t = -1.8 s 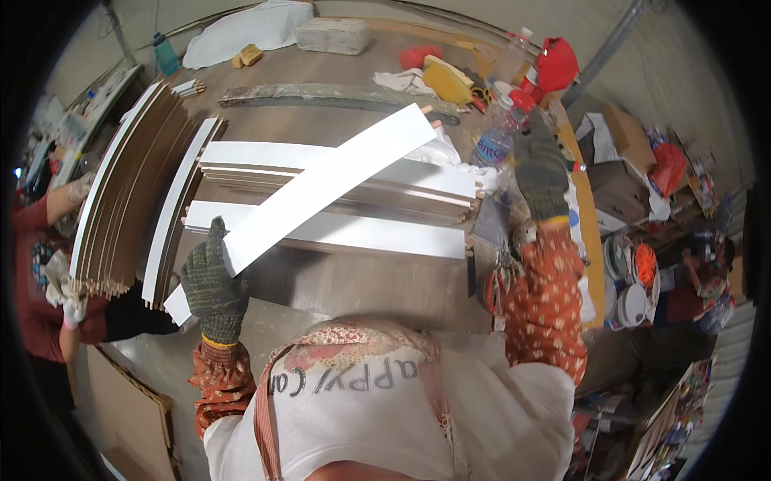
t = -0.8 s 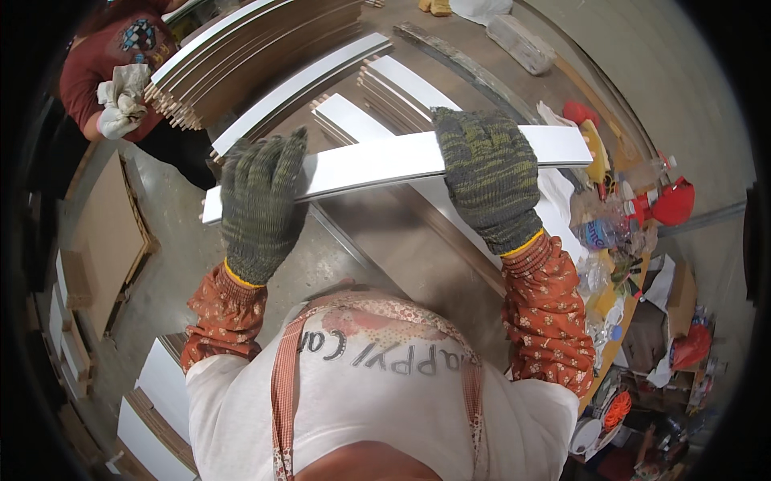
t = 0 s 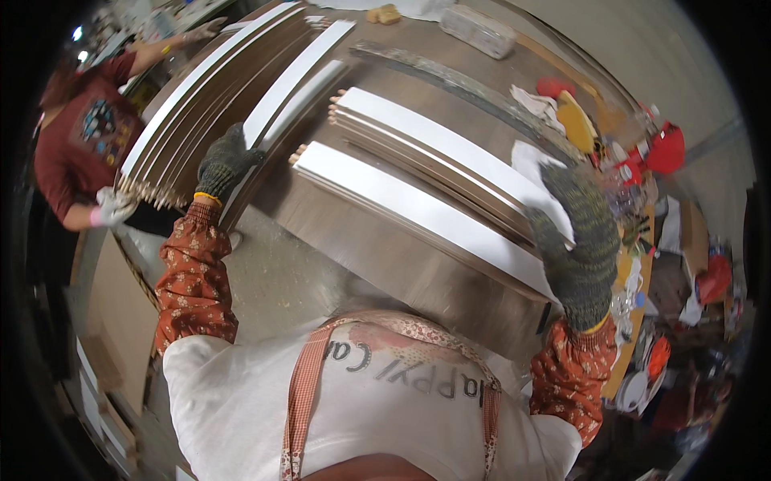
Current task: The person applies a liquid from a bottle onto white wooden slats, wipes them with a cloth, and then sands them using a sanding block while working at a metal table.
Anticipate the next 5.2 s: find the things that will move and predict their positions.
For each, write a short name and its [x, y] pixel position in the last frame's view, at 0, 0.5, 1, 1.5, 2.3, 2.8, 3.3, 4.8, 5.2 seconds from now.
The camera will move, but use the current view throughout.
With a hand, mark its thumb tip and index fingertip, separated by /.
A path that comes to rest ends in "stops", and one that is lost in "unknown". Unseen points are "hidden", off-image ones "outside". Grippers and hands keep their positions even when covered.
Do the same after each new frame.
white wooden slat: [277, 94] [270, 120] stops
white wooden slat: [422, 207] [422, 207] [447, 232] [452, 236] [439, 212] [414, 211] [445, 171] [527, 162] [467, 198]
white cloth: [536, 178] [536, 178] [536, 178] [534, 177] [499, 232] [264, 139] [308, 195] [510, 270] [527, 279]
left hand: [260, 153]/[239, 126] [258, 145]/[245, 109] [392, 228]/[418, 183] [396, 226]/[424, 174] [524, 265]/[525, 206] [293, 184]/[277, 162] [366, 227]/[356, 200] [469, 253]/[515, 208] [394, 176]/[448, 132]
right hand: [542, 215]/[553, 178] [570, 334]/[586, 324] [588, 319]/[600, 310] [582, 232]/[582, 213] [555, 285]/[574, 236] [499, 278]/[514, 245] [533, 286]/[530, 247] [544, 315]/[560, 247] [578, 289]/[578, 237]

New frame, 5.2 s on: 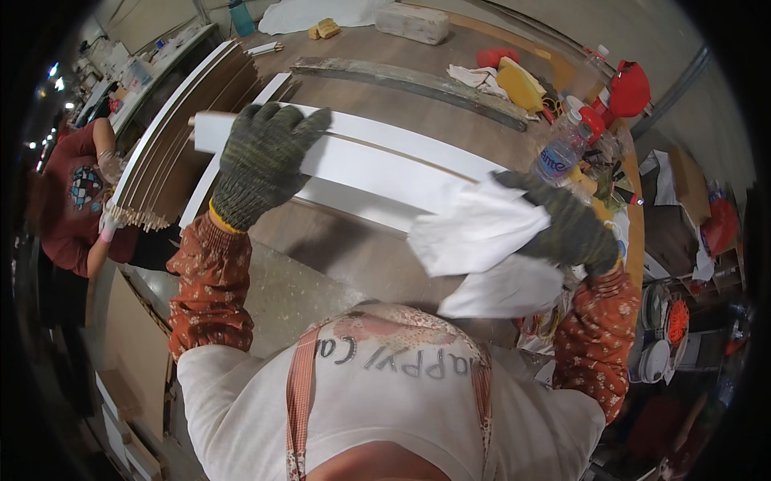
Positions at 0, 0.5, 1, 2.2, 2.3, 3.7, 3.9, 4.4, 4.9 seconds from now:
white wooden slat: [373, 166] [381, 144] [338, 156] [289, 169] [288, 170] [416, 285] [391, 314] [384, 293] [391, 297]
white cloth: [484, 247] [355, 177] [547, 121] [542, 169] [537, 168] [491, 144] hidden hidden hidden
gray sanding block: [542, 235] [542, 235] [542, 235] [542, 235] [542, 235] [542, 235] [544, 242] [484, 306] [470, 312]
left hand: [298, 159]/[325, 109] [274, 196]/[263, 161] [274, 221]/[260, 188] [274, 259]/[288, 248] [273, 258]/[287, 248] [304, 310]/[332, 288] [283, 318]/[313, 303] [317, 352]/[328, 298] [327, 324]/[339, 290]
right hand: [517, 238]/[508, 182] [404, 193]/[388, 152] [569, 125]/[571, 109] [567, 172]/[578, 149] [563, 172]/[573, 147] [543, 260]/[567, 246] [532, 250]/[564, 236] [485, 327]/[500, 283] [451, 320]/[461, 290]

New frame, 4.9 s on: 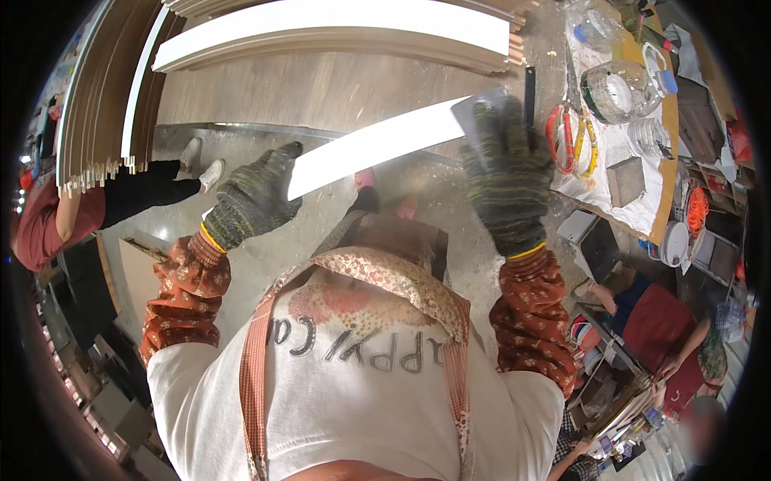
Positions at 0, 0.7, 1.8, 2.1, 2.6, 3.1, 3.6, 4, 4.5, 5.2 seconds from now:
white wooden slat: [376, 142] [376, 142] [342, 114] [345, 100] [341, 100] [344, 103] [302, 96] [316, 96] [337, 97] [352, 100]
gray sanding block: [484, 124] [452, 125] [482, 117] [450, 128] [424, 124] [468, 135] [433, 110] [280, 96] [560, 123] [591, 102]
left hand: [297, 194]/[299, 146] [295, 199]/[294, 157] [266, 134]/[276, 94] [290, 116]/[293, 72] [287, 112]/[294, 75] [287, 116]/[290, 78] [230, 117]/[227, 80] [230, 115]/[234, 77] [286, 117]/[291, 70] [275, 131]/[275, 92]
right hand: [458, 153]/[463, 110] [457, 146]/[456, 111] [502, 155]/[488, 117] [465, 164]/[456, 133] [466, 168]/[434, 129] [485, 174]/[461, 135] [451, 147]/[431, 113] [305, 135]/[291, 102] [543, 134]/[585, 117] [521, 120]/[532, 95]

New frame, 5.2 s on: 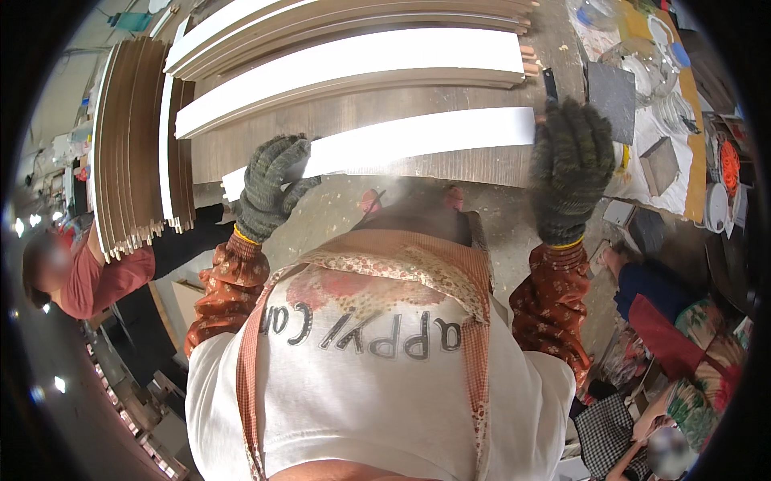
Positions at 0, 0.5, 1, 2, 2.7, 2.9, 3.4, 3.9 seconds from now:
white wooden slat: [379, 138] [363, 145] [351, 142] stops
white cloth: hidden outside outside [200, 308] [220, 224] [220, 229] [209, 213] [233, 169]
clear plastic bottle with blue label: outside outside outside outside [379, 150] [336, 157] [344, 147] [531, 116]
left hand: [312, 180]/[303, 144] [306, 176]/[293, 137] [264, 241]/[232, 226] [179, 337]/[176, 323] [217, 242]/[209, 226] [222, 245]/[215, 228] [212, 231]/[192, 221] [282, 161]/[265, 142]
right hand: [547, 133]/[553, 106] [579, 19]/outside outside outside [428, 162]/[378, 116] [349, 175]/[311, 145] [374, 145]/[351, 111] [522, 117]/[582, 35]

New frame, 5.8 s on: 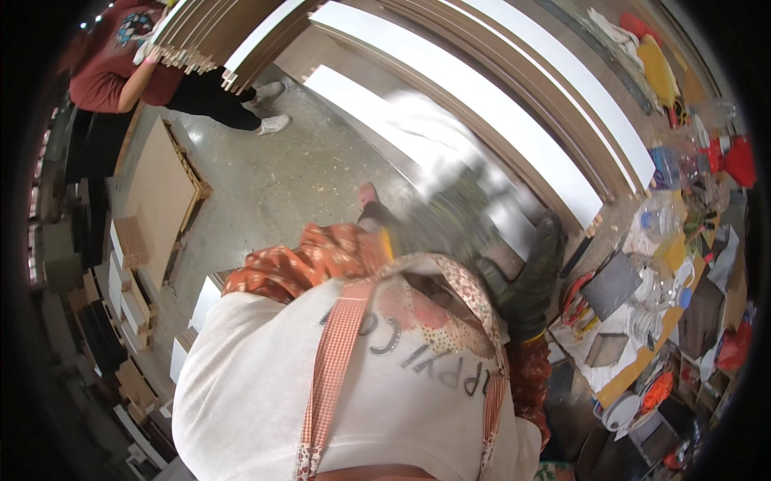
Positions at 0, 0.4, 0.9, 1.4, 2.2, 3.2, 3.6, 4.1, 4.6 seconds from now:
white wooden slat: [419, 150] [417, 148] [375, 53] [278, 34] outside stops
white wooden slat: [476, 87] [476, 87] [476, 87] [476, 87] [476, 87] [476, 87] [428, 72] [442, 62] [430, 60]
white cloth: [452, 150] [533, 245] [623, 200] outside [504, 66] [463, 76] [285, 8] [330, 5] [303, 10]
left hand: [445, 161]/[474, 145] [414, 174]/[444, 138] [312, 110]/[332, 74] [254, 106]/[261, 57] outside [470, 83]/[487, 47] [290, 33]/[287, 17] [335, 29]/[341, 10] [302, 13]/outside
right hand: [494, 254]/[546, 220] [528, 278]/[540, 265] [584, 208]/[603, 195] [607, 26]/[612, 17] [505, 100]/[542, 65] [507, 169]/[555, 125] [538, 186]/[556, 150] [516, 157]/[546, 126] [512, 152]/[543, 117]

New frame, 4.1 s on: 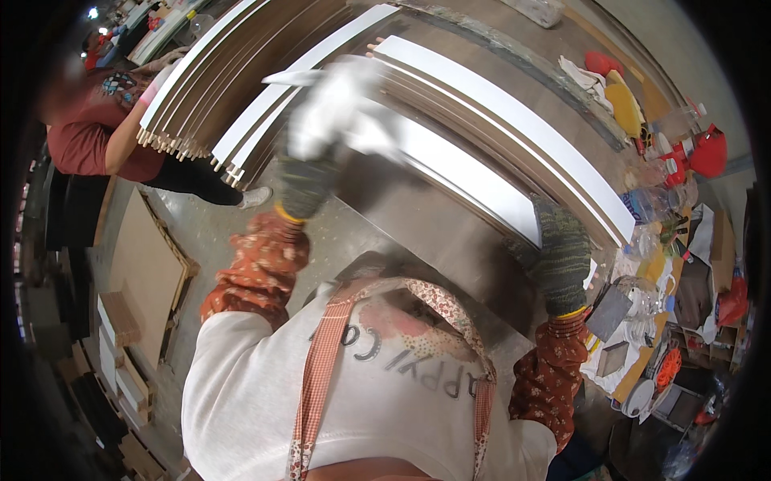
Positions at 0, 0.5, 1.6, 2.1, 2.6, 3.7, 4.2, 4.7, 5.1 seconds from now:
white wooden slat: [446, 156] [433, 153] [469, 136] [292, 72] [295, 78] [275, 82] stops
white wooden slat: hidden hidden [462, 178] [462, 178] [462, 178] [462, 178] [462, 178] [439, 161] [426, 158]
white cloth: [337, 106] [301, 106] [610, 321] [587, 290] [579, 289] [545, 223] [348, 113] [312, 112] [362, 115]
left hand: [346, 133]/[348, 110] [302, 110]/[301, 90] [390, 157]/[405, 111] [296, 102]/[282, 70] [298, 109]/[283, 67] [503, 250]/[538, 225] [331, 136]/[319, 111] [315, 137]/[307, 113] [353, 137]/[346, 107]
right hand: [521, 235]/[541, 203] [515, 229]/[537, 193] [605, 323]/[628, 310] [579, 297]/[602, 283] [570, 303]/[588, 297] [532, 247]/[583, 215] [521, 240]/[539, 210] [506, 226]/[521, 187] [497, 230]/[512, 188]

